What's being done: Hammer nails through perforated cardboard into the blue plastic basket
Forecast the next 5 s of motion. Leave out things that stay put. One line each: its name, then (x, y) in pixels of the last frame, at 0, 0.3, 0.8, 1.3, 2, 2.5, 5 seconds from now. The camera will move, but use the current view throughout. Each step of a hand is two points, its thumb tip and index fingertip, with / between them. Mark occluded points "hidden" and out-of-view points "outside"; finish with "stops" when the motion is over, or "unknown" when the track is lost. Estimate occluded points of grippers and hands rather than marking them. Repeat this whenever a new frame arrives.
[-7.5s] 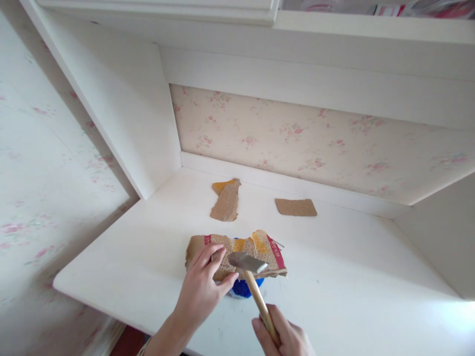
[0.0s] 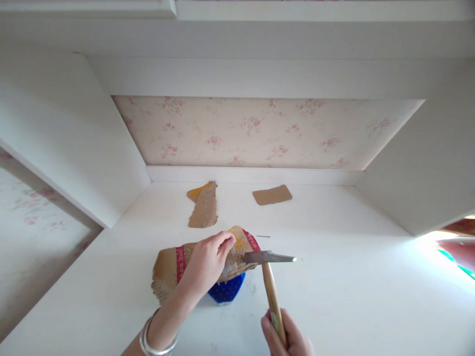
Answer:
wooden-handled hammer: hidden hidden (296, 271) (276, 261) (281, 264) (282, 265) hidden
left hand: (232, 241)/(234, 245) (232, 238)/(233, 240) (221, 242)/(221, 241) (217, 257)/(220, 253) (238, 267)/(243, 266) (239, 269)/(245, 268) (242, 270)/(244, 283)

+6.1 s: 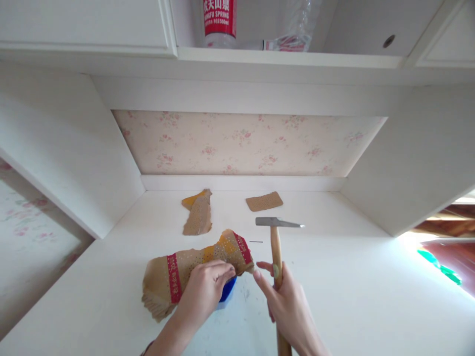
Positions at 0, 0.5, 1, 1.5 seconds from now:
right hand: (257, 272)/(261, 275) (256, 261)/(266, 271) (256, 266)/(266, 277) (258, 264)/(268, 279)

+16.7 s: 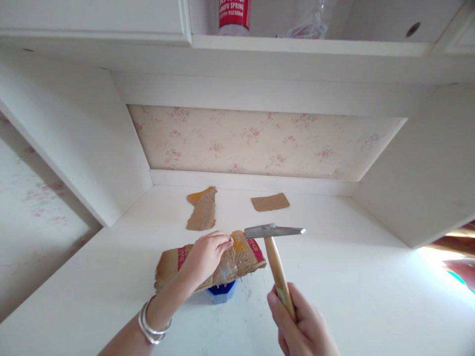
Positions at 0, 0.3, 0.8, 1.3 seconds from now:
wooden-handled hammer: (275, 261) (250, 254) (252, 252) (248, 256)
right hand: (266, 288)/(270, 307) (248, 280)/(262, 302) (250, 278)/(261, 297) (247, 281)/(261, 299)

